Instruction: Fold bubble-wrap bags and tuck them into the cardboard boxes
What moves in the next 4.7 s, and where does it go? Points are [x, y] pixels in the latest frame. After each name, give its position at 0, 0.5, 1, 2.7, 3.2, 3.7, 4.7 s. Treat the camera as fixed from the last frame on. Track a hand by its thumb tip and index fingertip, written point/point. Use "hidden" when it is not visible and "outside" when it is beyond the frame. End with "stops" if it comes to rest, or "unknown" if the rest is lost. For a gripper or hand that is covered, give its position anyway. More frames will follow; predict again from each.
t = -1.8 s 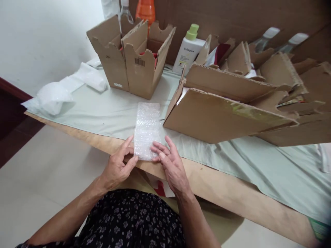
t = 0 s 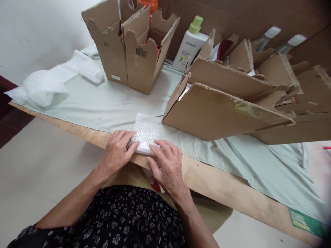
clear bubble-wrap bag: [146, 134] [143, 150] [148, 163] hidden [256, 142] [188, 152] [196, 166]
left hand: [136, 140]/[137, 134] [139, 156]/[138, 142] [143, 157]/[144, 148] [189, 123]/[203, 118] [222, 172]/[240, 128] [130, 134]/[121, 116] [160, 150]/[152, 149]
right hand: [149, 154]/[148, 145] [149, 157]/[144, 152] [158, 160]/[154, 160] unknown

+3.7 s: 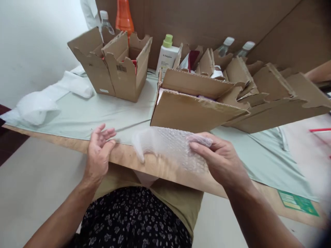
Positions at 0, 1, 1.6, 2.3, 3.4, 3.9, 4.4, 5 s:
clear bubble-wrap bag: [171, 147] [181, 160] [155, 166] [231, 60] [182, 102] [163, 59] stops
cardboard box with white and purple packs: [197, 105] [197, 105] [197, 105] [197, 105] [197, 105] [196, 106] [162, 115] [183, 120]
left hand: [118, 139]/[109, 123] [148, 149]/[142, 150] [145, 157]/[147, 153] [197, 45]/[215, 24] [189, 86]/[186, 87] [168, 109]/[162, 87] unknown
right hand: [187, 143]/[186, 143] [216, 156]/[215, 154] [170, 156]/[172, 140] outside [214, 103]/[205, 106] [227, 116]/[225, 100] [200, 129]/[206, 102] [222, 134]/[228, 110]

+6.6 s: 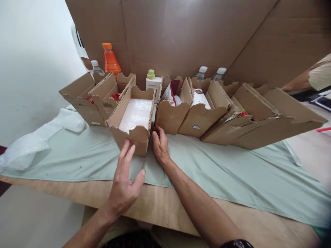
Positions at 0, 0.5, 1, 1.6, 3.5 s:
cardboard box with white and purple packs: [134, 123] [143, 101] stops
cardboard box with red packets: [110, 95] [110, 95] [110, 95] [104, 110] [193, 136]
left hand: [140, 168]/[135, 145] [149, 150]/[152, 142] [152, 150]/[153, 140] [132, 179]/[137, 172] [81, 131]/[78, 126]
right hand: [154, 131]/[153, 127] [157, 131]/[153, 131] [147, 132]/[146, 132] [115, 115]/[112, 118] unknown

